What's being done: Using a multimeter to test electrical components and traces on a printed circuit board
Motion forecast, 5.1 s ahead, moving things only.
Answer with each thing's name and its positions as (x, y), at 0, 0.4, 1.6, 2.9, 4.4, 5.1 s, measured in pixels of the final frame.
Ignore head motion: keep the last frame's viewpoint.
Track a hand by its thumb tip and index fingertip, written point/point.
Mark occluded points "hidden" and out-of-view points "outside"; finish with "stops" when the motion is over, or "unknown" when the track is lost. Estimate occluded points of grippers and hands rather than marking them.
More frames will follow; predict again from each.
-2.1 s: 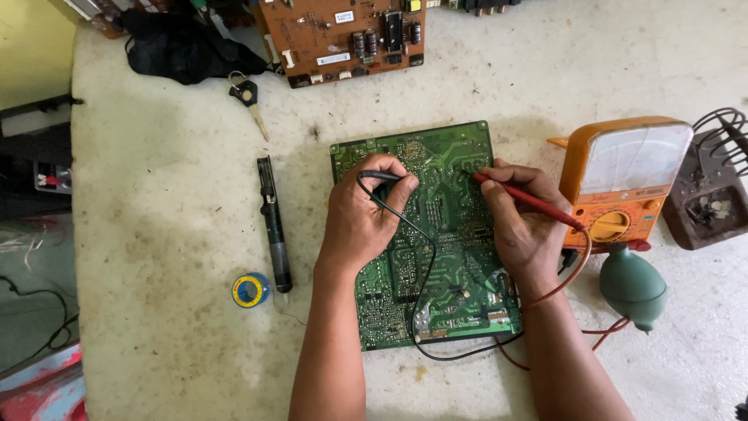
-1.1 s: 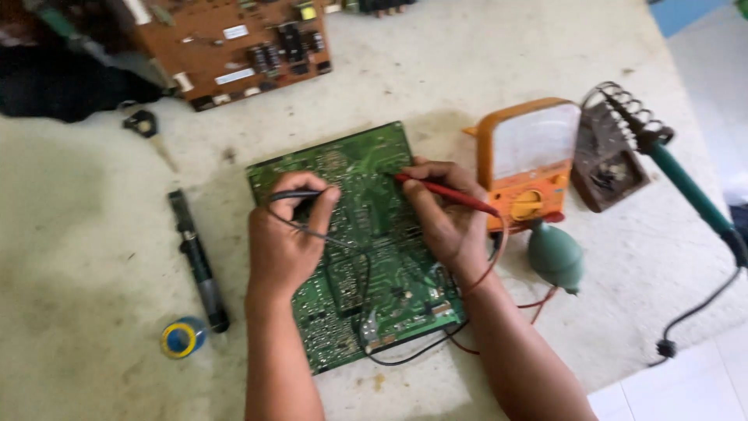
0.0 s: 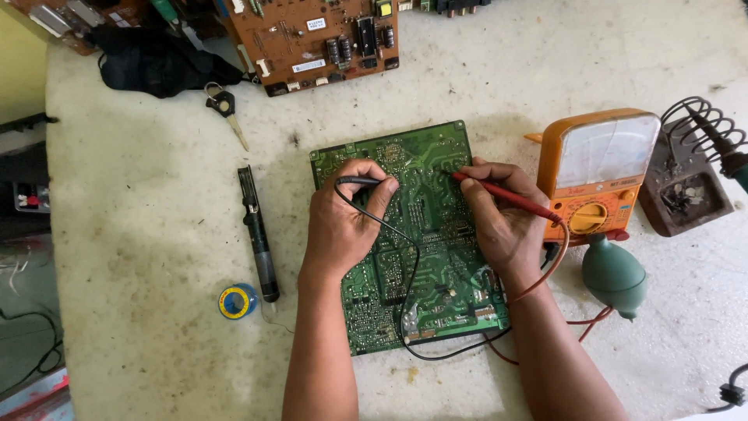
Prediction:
red multimeter probe: (506, 195) (500, 196) (500, 195) (489, 195) (480, 196) (481, 195)
right hand: (466, 180)/(470, 172) (460, 181)/(466, 174) (459, 180)/(465, 174) (448, 184)/(454, 172) (441, 189)/(447, 175) (440, 186)/(449, 168)

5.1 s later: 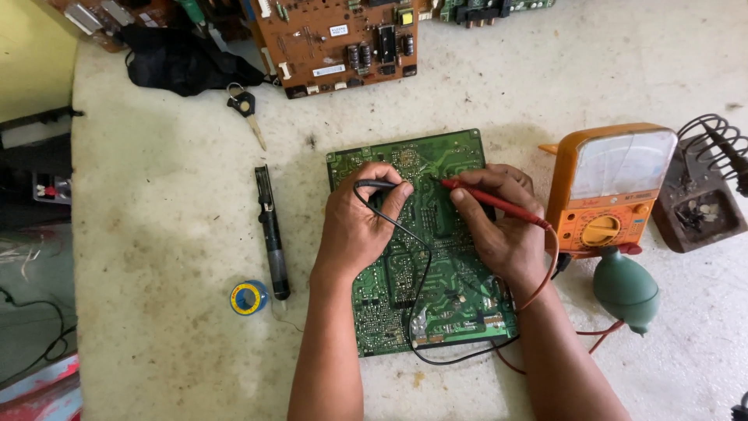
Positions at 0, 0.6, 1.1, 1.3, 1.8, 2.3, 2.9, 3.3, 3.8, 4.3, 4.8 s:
red multimeter probe: (494, 202) (489, 203) (490, 205) (489, 205) (488, 206) (489, 206) (490, 204) (487, 200) (484, 201) (479, 199) (477, 197)

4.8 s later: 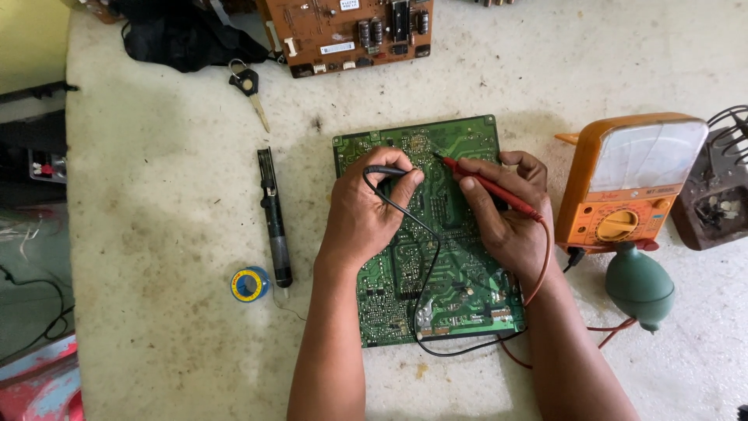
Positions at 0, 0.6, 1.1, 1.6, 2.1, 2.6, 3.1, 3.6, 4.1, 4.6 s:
red multimeter probe: (491, 187) (489, 188) (487, 189) (487, 190) (491, 190) (493, 193) (493, 194) (493, 193) (512, 189) (525, 189)
right hand: (464, 182)/(465, 159) (464, 182)/(466, 156) (462, 184)/(462, 162) (461, 182)/(460, 159) (465, 182)/(465, 161) (466, 186)/(463, 168) (464, 185)/(461, 167) (465, 186)/(462, 166) (479, 179)/(480, 164) (496, 173)/(494, 163)

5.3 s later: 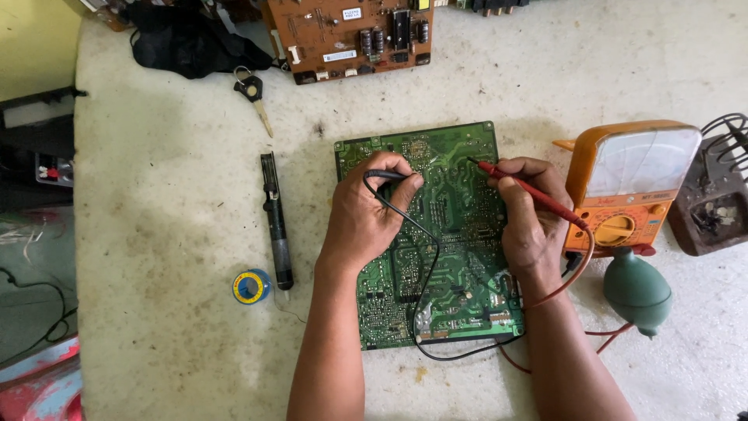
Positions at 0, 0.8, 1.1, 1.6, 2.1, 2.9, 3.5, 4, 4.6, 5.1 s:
right hand: (506, 179)/(503, 168) (504, 179)/(504, 169) (505, 180)/(504, 171) (506, 179)/(503, 168) (509, 170)/(508, 158) (508, 168)/(507, 157) (514, 166)/(514, 159) stops

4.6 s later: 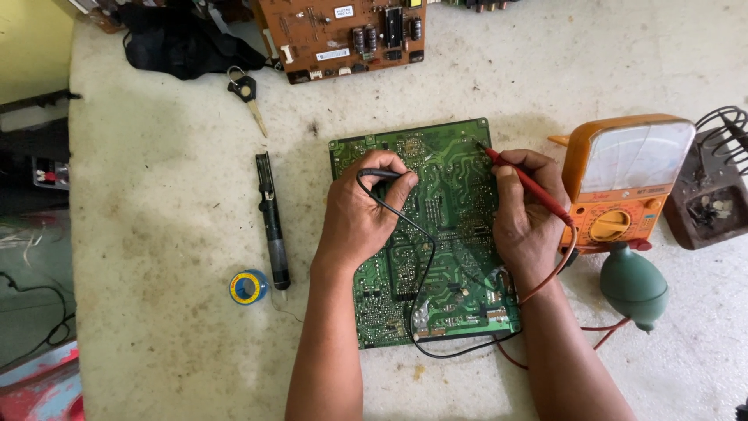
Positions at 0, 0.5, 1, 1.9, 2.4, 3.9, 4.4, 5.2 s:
black multimeter probe: (382, 173) (382, 173) (377, 176) (385, 173) (383, 173) (384, 196) (373, 201) (373, 204)
left hand: (414, 175)/(403, 174) (414, 175)/(404, 176) (411, 175)/(399, 174) (420, 173)/(408, 175) (415, 171)/(405, 172) (412, 206)/(403, 204) (401, 216)/(395, 214) (400, 220)/(394, 213)

